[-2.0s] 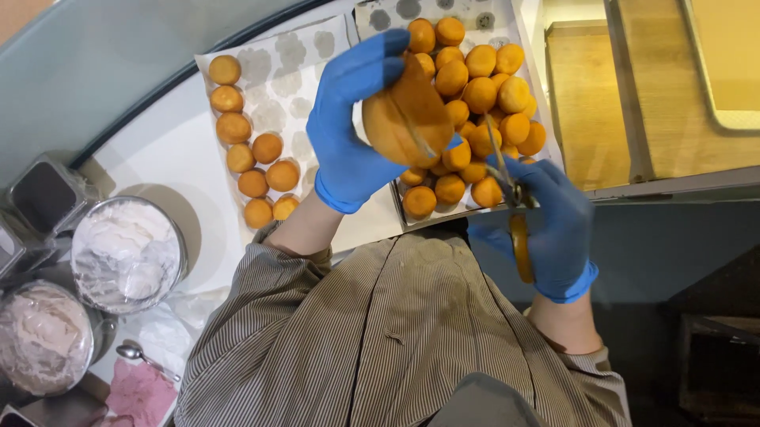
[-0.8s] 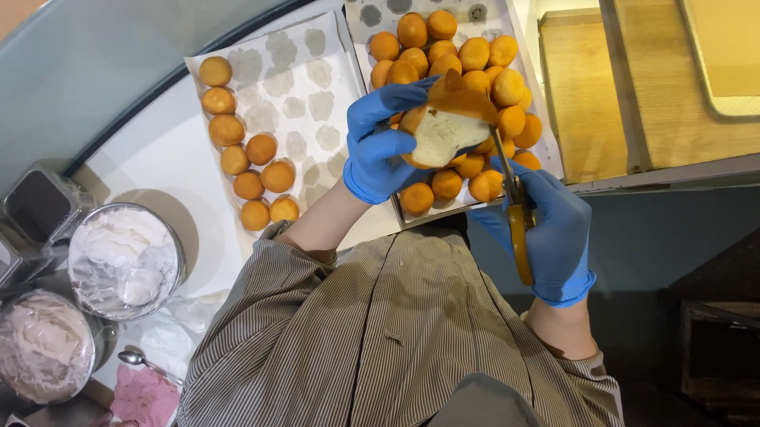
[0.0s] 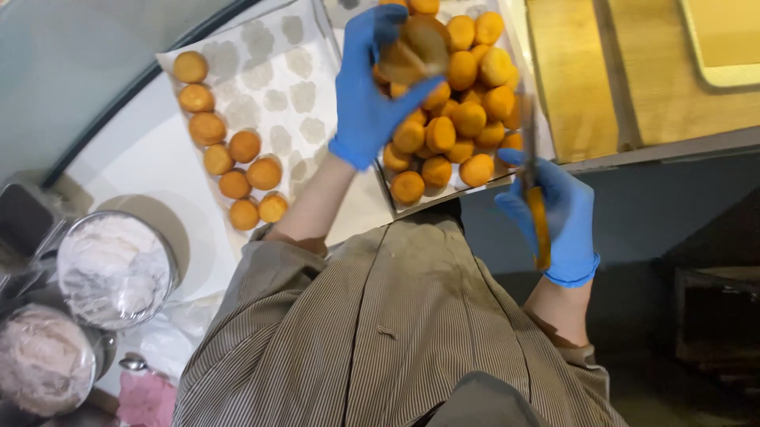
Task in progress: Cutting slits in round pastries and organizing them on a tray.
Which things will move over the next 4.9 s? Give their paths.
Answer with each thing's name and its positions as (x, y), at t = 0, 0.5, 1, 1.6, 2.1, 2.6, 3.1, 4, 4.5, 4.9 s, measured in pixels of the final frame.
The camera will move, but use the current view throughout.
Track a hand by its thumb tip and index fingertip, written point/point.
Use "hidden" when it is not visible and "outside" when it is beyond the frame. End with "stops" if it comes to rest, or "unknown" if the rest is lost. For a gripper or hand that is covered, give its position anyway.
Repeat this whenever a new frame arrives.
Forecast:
yellow-handled scissors: (531, 190) (520, 209) (497, 110) (349, 180) (352, 186) (348, 190) (365, 170) (370, 166) (439, 166) (480, 204)
round golden pastry: (416, 50) outside (372, 3) stops
round golden pastry: (190, 66) (190, 66) (190, 66) hidden hidden hidden hidden hidden hidden (213, 78)
left hand: (435, 79)/(396, 21) (464, 8)/outside (377, 108)/(344, 134) (326, 191)/(287, 202) (335, 195)/(304, 195) (335, 190)/(301, 186) (329, 179)/(205, 183) (338, 186)/(265, 198) unknown
right hand: (490, 202)/(505, 176) (498, 217)/(506, 192) (446, 134)/(458, 115) (325, 199)/(336, 186) (330, 203)/(338, 184) (347, 199)/(351, 188) (326, 204)/(340, 176) (335, 194)/(338, 176) (421, 181)/(418, 165) (456, 211)/(457, 195)

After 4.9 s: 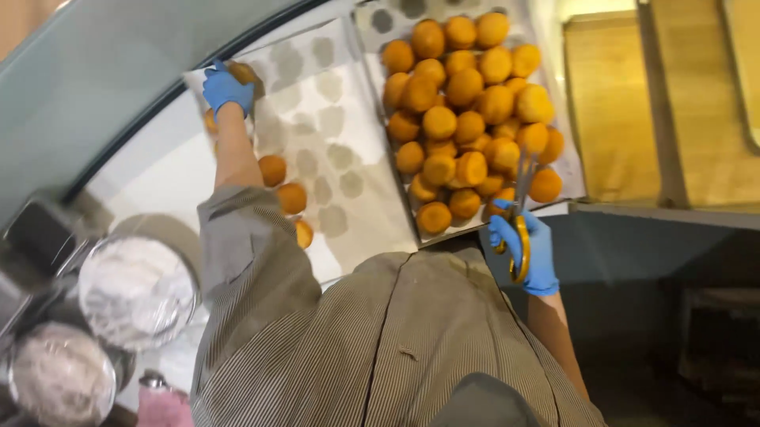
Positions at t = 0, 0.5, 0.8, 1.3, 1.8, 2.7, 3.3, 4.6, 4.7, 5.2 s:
yellow-handled scissors: (519, 216) (472, 222) (471, 229) (474, 229) (457, 221) (489, 217) (468, 223) (459, 215) (466, 211) (490, 221)
round golden pastry: (241, 77) (415, 129) (441, 137) (463, 168) (446, 167) (437, 49) stops
round golden pastry: (211, 120) (211, 120) (211, 120) (211, 120) (211, 120) (211, 120) (287, 114) (444, 168) (436, 149) (449, 132)
left hand: (252, 83)/(219, 64) (422, 154)/(403, 104) (447, 162)/(428, 104) (459, 190)/(455, 142) (441, 175)/(424, 121) (415, 62)/(407, 39) (288, 113)/(278, 97) (436, 176)/(418, 128) (428, 161)/(415, 112) (353, 144)/(342, 125)
right hand: (494, 222)/(494, 205) (460, 233)/(450, 207) (456, 247)/(448, 215) (457, 241)/(454, 208) (442, 233)/(442, 212) (471, 221)/(470, 221) (451, 231)/(449, 219) (442, 223)/(444, 218) (448, 216)/(452, 216) (473, 222)/(472, 229)

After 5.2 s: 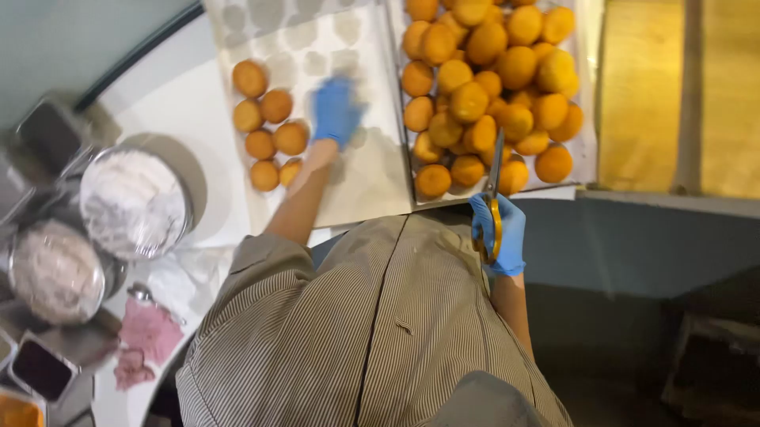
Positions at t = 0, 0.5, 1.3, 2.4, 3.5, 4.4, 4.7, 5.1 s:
yellow-handled scissors: (493, 198) (454, 190) (454, 203) (465, 192) (486, 185) (474, 200) (477, 197) (469, 185)
round golden pastry: (277, 106) (277, 112) (430, 90) (460, 133) (464, 40) stops
large round golden pastry: (249, 79) (249, 79) (249, 79) (249, 79) (257, 66) (471, 95) (485, 136) (465, 128)
left hand: (365, 106)/(356, 84) (313, 109)/(297, 94) (435, 124)/(420, 59) (460, 159)/(454, 92) (270, 63)/(248, 47) (466, 136)/(468, 62) (471, 170)/(477, 100) (447, 141)/(440, 67)
right hand: (476, 197)/(473, 204) (438, 196)/(440, 194) (439, 221)/(435, 192) (445, 200)/(446, 178) (472, 189)/(466, 194) (454, 216)/(455, 184) (451, 203)/(458, 175) (449, 190)/(449, 181)

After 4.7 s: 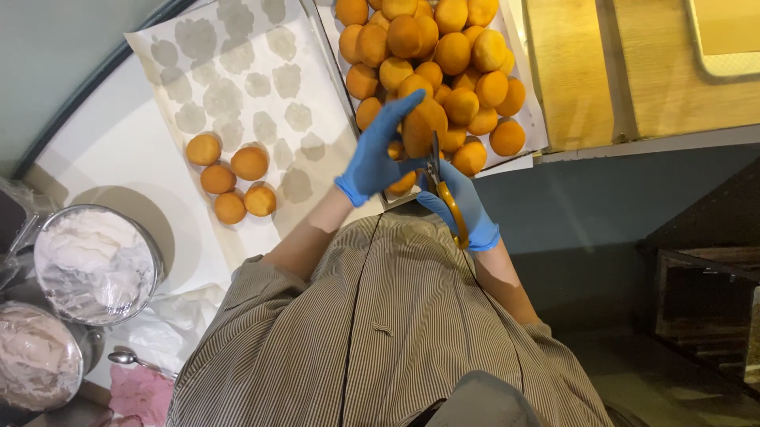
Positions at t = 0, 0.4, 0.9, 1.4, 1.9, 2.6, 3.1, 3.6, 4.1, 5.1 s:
yellow-handled scissors: (439, 185) (430, 175) (455, 172) (432, 172) (410, 184) (427, 183) (416, 176) (435, 173) (404, 173) (412, 183)
large round golden pastry: (424, 127) (406, 122) outside outside outside outside outside outside outside hidden
small pale golden pastry: (203, 149) (203, 149) (203, 149) (186, 143) (284, 101) (385, 127) (375, 117) outside (345, 12) (345, 12)
round golden pastry: (249, 163) (249, 163) (249, 163) (249, 163) (249, 163) (249, 163) (249, 163) (249, 163) (245, 163) (383, 126)
left hand: (428, 161)/(416, 92) (401, 136)/(376, 67) outside (228, 139)/(193, 134) (313, 111)/(294, 84) (406, 159)/(398, 105) (381, 129)/(360, 61) (362, 19)/outside (269, 174)/(248, 144) (398, 156)/(378, 98)
right hand: (415, 196)/(418, 167) (411, 184)/(410, 175) (440, 176)/(438, 179) (418, 178)/(414, 178) (396, 199)/(393, 182) (405, 194)/(405, 166) (399, 182)/(400, 182) (418, 180)/(416, 182) (389, 181)/(388, 181) (392, 192)/(387, 170)

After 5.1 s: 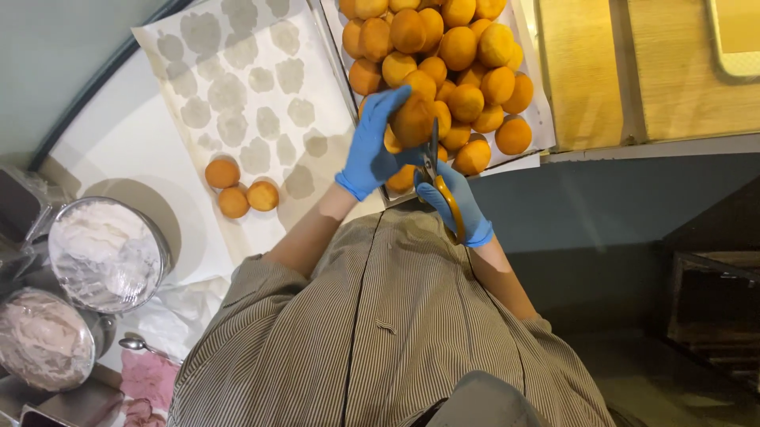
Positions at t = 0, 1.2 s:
yellow-handled scissors: (436, 178) (471, 172)
round golden pastry: (412, 120) (453, 62)
left hand: (422, 150)/(407, 91) (381, 97)/(376, 66)
right hand: (416, 187)/(410, 165) (456, 174)/(450, 177)

